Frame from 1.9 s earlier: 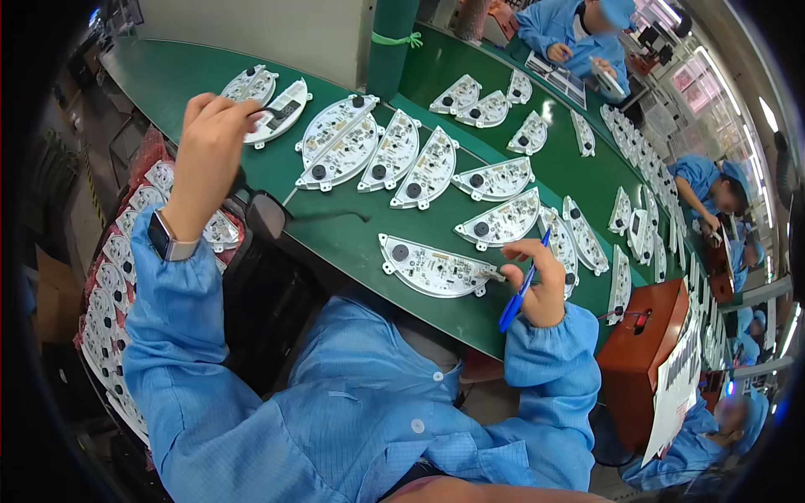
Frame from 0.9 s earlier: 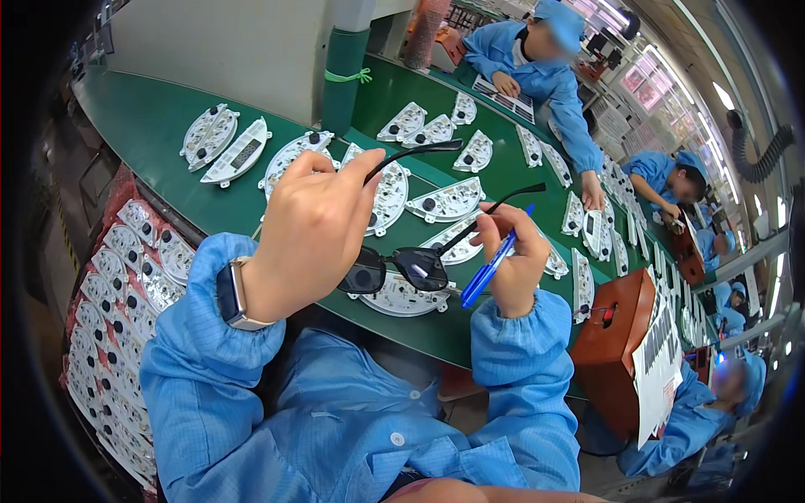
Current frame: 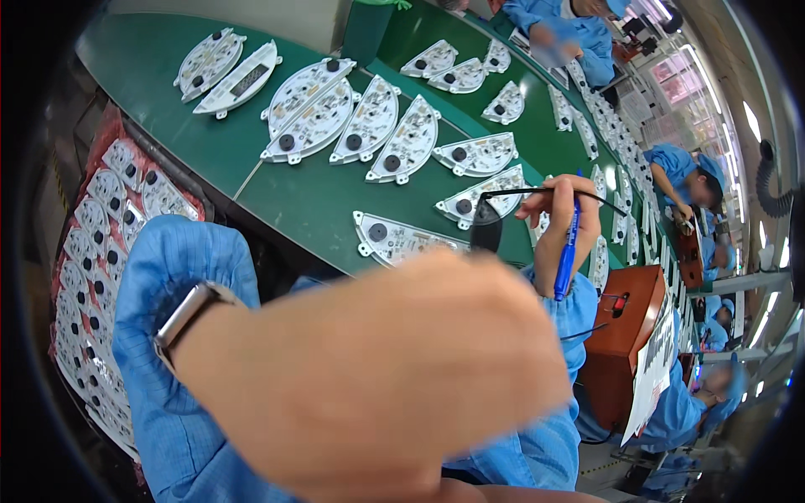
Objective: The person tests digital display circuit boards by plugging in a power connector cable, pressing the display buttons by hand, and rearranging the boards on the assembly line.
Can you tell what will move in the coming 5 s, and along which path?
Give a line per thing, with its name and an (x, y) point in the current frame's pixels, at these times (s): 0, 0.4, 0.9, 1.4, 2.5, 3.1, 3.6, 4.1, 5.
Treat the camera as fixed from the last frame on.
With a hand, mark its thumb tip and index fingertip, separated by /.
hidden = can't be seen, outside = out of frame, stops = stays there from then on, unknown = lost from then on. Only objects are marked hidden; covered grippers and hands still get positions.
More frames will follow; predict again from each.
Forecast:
black sunglasses: (487, 229) (458, 258) (464, 254) (471, 254) (426, 295) (464, 336) (447, 374) (450, 288) (447, 203)
blue marker pen: (569, 245) (565, 247) (570, 244) (574, 244) (540, 248) (498, 266) (501, 280) (535, 243) (590, 234)
left hand: (490, 405)/(541, 362) (446, 499)/(482, 481) (452, 488)/(481, 468) (412, 387)/(429, 361) (493, 474)/(495, 464) (443, 220)/(463, 183) (448, 262)/(477, 197) (479, 327)/(479, 271) (414, 210)/(405, 213)
right hand: (561, 179)/(546, 180) (560, 177)/(543, 180) (566, 177)/(549, 182) (564, 176)/(553, 178) (502, 195)/(495, 207) (452, 236)/(451, 242) (452, 252)/(448, 258) (512, 180)/(501, 198) (613, 170)/(589, 176)

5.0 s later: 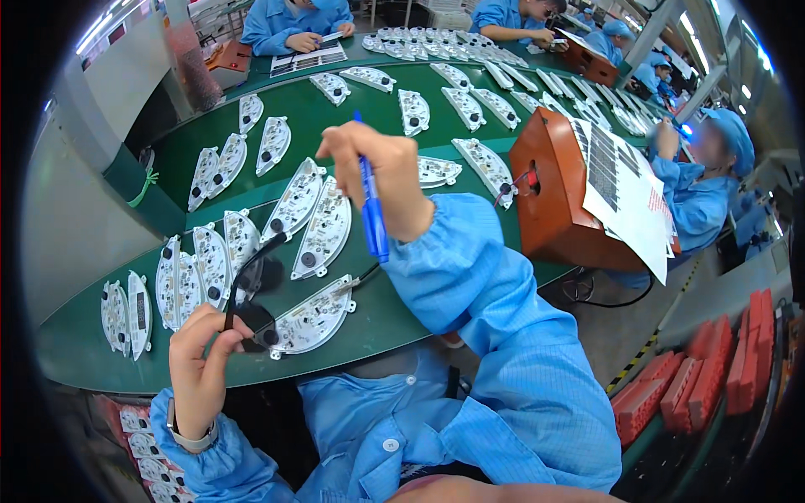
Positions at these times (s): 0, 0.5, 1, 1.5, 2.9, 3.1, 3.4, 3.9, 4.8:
black sunglasses: (255, 302) (235, 293) (222, 283) (264, 323) (501, 415) hidden hidden hidden hidden
blue marker pen: (371, 201) (335, 238) (320, 247) (400, 273) (480, 390) (455, 335) (374, 289) (378, 289) (376, 297)
power connector cable: (360, 278) (360, 278) (360, 278) (360, 278) (360, 278) (360, 278) (357, 287) (408, 241) (418, 253)
left hand: (237, 331)/(240, 335) (177, 353)/(198, 359) (134, 294)/(146, 282) (160, 387)/(159, 355) unknown
right hand: (323, 141)/(324, 162) (287, 246)/(267, 207) (275, 251)/(279, 228) (334, 280)/(342, 249) (546, 392)/(531, 379) (473, 326)/(473, 280) (353, 300)/(346, 284) (357, 310)/(338, 281) (371, 318)/(332, 280)

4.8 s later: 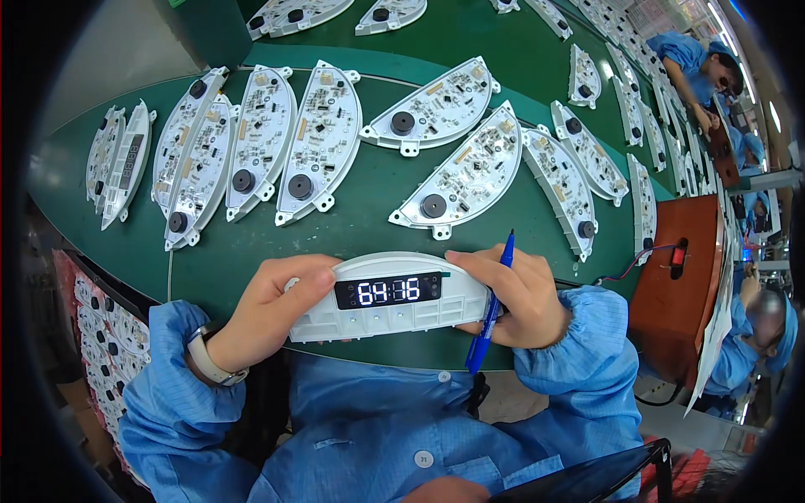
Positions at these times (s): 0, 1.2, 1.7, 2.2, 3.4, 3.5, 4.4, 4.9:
blue marker pen: (492, 306) (497, 309) (498, 308) (500, 307) (508, 313) (508, 313) (502, 311) (496, 298)
white semicircular display circuit board: (387, 298) (389, 303) (391, 300) (392, 300) (399, 308) (399, 308) (396, 291) (394, 280)
power connector cable: (572, 283) (570, 281) (573, 283) (572, 282) (570, 280) (570, 281) (574, 290) (605, 302)
left hand: (325, 274)/(352, 278) (321, 279)/(352, 280) (322, 276)/(356, 279) (325, 277)/(360, 280) (332, 322)/(332, 295) (332, 323)/(332, 295) (325, 311)/(335, 274) (337, 303)/(338, 272)
right hand: (459, 318)/(449, 256) (463, 321)/(452, 258) (461, 321)/(455, 255) (459, 324)/(455, 255) (463, 331)/(461, 261) (464, 332)/(462, 261) (457, 320)/(455, 255) (443, 306)/(452, 245)

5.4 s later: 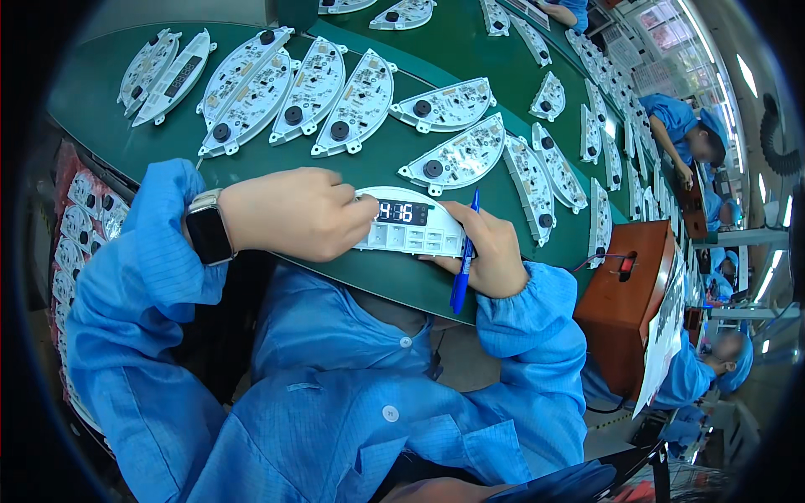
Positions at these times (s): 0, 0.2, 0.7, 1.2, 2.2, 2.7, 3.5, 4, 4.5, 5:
blue marker pen: (467, 254) (463, 253) (468, 254) (428, 247) (453, 256) (461, 258) (467, 264) stops
white semicircular display circuit board: (398, 223) (437, 240) (396, 227) (373, 229) (381, 233) (383, 231) (389, 236) stops
power connector cable: (572, 268) (573, 269) (577, 268) (507, 245) (523, 247) (518, 241) (518, 234) (523, 229) stops
left hand: (342, 227)/(341, 216) (383, 237)/(386, 222) (384, 226)/(379, 182) (373, 252)/(371, 206) (351, 233)/(344, 227) (350, 232)/(335, 229) (347, 229)/(330, 232) stops
right hand: (429, 258)/(441, 204) (428, 255)/(440, 206) (420, 268)/(441, 211) (394, 245)/(398, 219) (417, 272)/(429, 208) (415, 272)/(437, 210) (418, 280)/(443, 213) stops

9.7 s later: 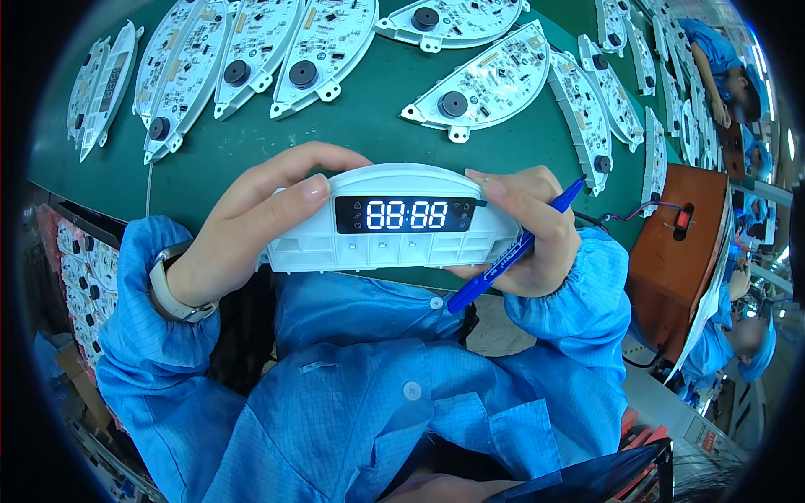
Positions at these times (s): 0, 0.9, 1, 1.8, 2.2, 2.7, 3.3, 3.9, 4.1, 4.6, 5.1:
blue marker pen: (517, 245) (517, 246) (516, 245) (513, 213) (518, 202) (513, 202) (530, 232) (543, 231) (542, 212) (495, 222) (588, 215)
white semicircular display circuit board: (395, 220) (396, 218) (396, 217) (386, 182) (375, 165) (374, 160) (386, 189) (382, 200) (381, 202) (394, 216) (400, 220)
power connector cable: (590, 219) (591, 220) (591, 219) (594, 215) (595, 213) (597, 213) (608, 212) (531, 196) (497, 186) (474, 203) (526, 157)
left hand: (325, 179)/(367, 173) (324, 175)/(367, 178) (320, 168)/(369, 172) (314, 138)/(366, 136) (302, 121)/(357, 119) (297, 112)/(352, 112) (322, 190)/(349, 138) (327, 223)/(349, 144) (325, 236)/(368, 209) (359, 270)/(385, 179) (358, 273)/(380, 184)
right hand: (442, 255)/(480, 182) (443, 254)/(482, 180) (443, 252)/(481, 178) (442, 231)/(484, 141) (453, 223)/(488, 130) (454, 216)/(485, 135) (468, 227)/(492, 163) (466, 272)/(514, 150) (478, 249)/(496, 152) (463, 220)/(473, 210) (536, 219)/(558, 187)

